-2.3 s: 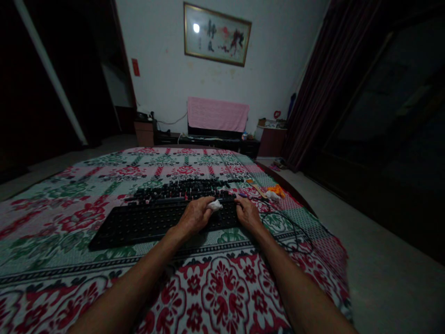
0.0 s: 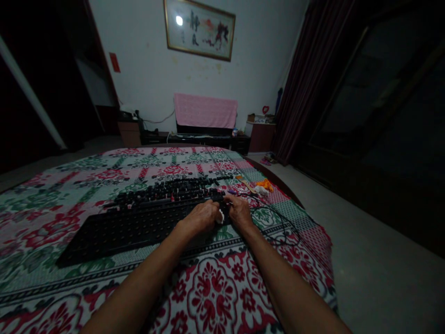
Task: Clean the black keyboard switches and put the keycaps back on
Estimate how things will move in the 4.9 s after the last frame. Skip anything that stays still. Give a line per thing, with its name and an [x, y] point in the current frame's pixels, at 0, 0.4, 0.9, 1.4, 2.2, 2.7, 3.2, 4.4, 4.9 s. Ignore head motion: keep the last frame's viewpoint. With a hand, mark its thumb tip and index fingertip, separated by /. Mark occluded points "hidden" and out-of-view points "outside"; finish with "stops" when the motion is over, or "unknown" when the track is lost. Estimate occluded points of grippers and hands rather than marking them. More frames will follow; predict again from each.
crumpled white tissue: [220, 216] [216, 217] [213, 215] [205, 211] [199, 213] [192, 214] [185, 208] [194, 214] [195, 214]
left hand: [215, 218]/[222, 221] [211, 218]/[217, 221] [207, 217]/[213, 219] [198, 213]/[208, 216] [190, 217]/[200, 218] [182, 217]/[195, 216] [178, 208]/[188, 205] [191, 212]/[197, 197] [191, 218]/[198, 209]
right hand: [231, 205]/[223, 199] [228, 206]/[222, 201] [226, 207]/[220, 204] [225, 207]/[220, 204] [225, 207]/[220, 205] [225, 207]/[220, 205] [225, 207]/[220, 205] [200, 217]/[195, 203] [201, 218]/[198, 209]

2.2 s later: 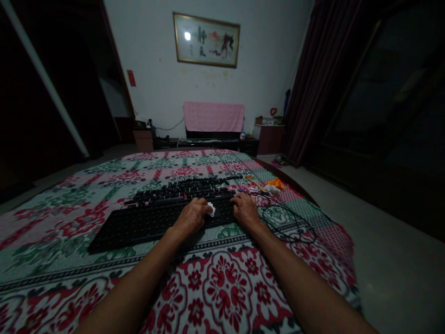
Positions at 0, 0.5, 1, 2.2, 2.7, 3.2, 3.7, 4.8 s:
crumpled white tissue: [211, 209] [204, 209] [197, 203] [206, 208] [207, 208] [206, 214] [215, 207] [223, 197]
left hand: [202, 213]/[211, 214] [195, 213]/[206, 213] [190, 204]/[199, 202] [203, 208]/[208, 195] [203, 213]/[210, 206] [192, 209]/[199, 206] [192, 210]/[199, 210] [192, 210]/[199, 210]
right hand: [235, 205]/[230, 203] [235, 205]/[230, 203] [235, 204]/[230, 203] [211, 213]/[207, 200] [213, 213]/[209, 205] [214, 215]/[207, 211] [218, 210]/[214, 209] [229, 202]/[222, 195]

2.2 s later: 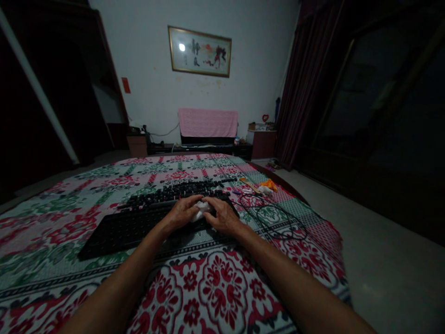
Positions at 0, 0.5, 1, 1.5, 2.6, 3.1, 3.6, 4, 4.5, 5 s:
crumpled white tissue: [202, 209] [203, 209] [202, 215] [210, 207] [218, 198] [264, 184] [253, 185] [257, 185] stops
black keyboard: [163, 225] [163, 225] [163, 225] [163, 225] [163, 225] [163, 225] [163, 225] [163, 225] [173, 220] [171, 221]
left hand: [199, 209]/[204, 196] [199, 215]/[205, 207] [188, 211]/[195, 208] [188, 212]/[195, 212] [188, 212]/[195, 212] [188, 212]/[194, 212] [189, 212]/[194, 212] [189, 212]/[195, 212] [131, 201]/[133, 197] [121, 211]/[124, 211]
right hand: [207, 214]/[203, 201] [208, 214]/[205, 206] [210, 216]/[203, 212] [213, 211]/[210, 210] [224, 203]/[218, 197] [266, 187]/[263, 184] [253, 188]/[253, 187] [238, 187]/[233, 182] [217, 198]/[213, 195] [216, 199]/[212, 196]

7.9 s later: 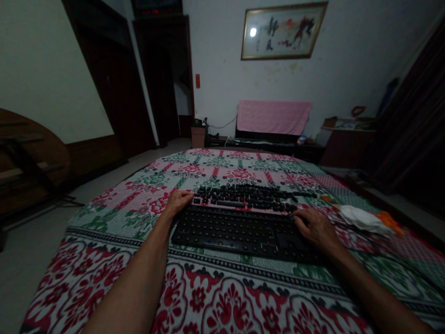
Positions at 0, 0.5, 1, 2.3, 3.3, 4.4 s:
left hand: [193, 197]/[194, 200] [198, 200]/[196, 205] [193, 203]/[186, 206] [192, 204]/[196, 203] [191, 205]/[193, 202] [193, 202]/[200, 200]
right hand: [296, 217]/[292, 216] [296, 217]/[292, 215] [296, 217]/[292, 215] [230, 220]/[226, 215] stops

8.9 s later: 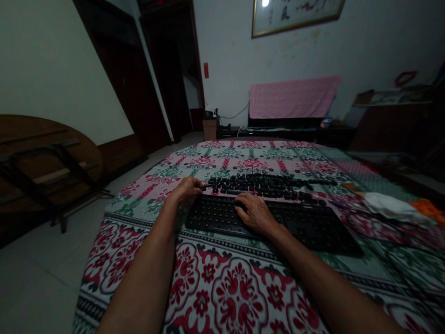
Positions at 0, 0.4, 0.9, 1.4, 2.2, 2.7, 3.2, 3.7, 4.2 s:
small black keycap: [203, 187] [194, 202] [203, 201] [208, 209] [199, 212] [187, 215] [195, 211] [199, 209] [189, 222]
left hand: [200, 193]/[203, 190] [193, 207]/[197, 205] [201, 206]/[206, 205] [203, 196]/[204, 194] stops
right hand: [237, 208]/[234, 202] [227, 209]/[222, 203] [207, 207]/[202, 203] [211, 212]/[207, 208] [202, 216]/[198, 210] [194, 213]/[190, 213] [198, 213]/[193, 209] [203, 210]/[198, 209] [194, 222]/[188, 222]

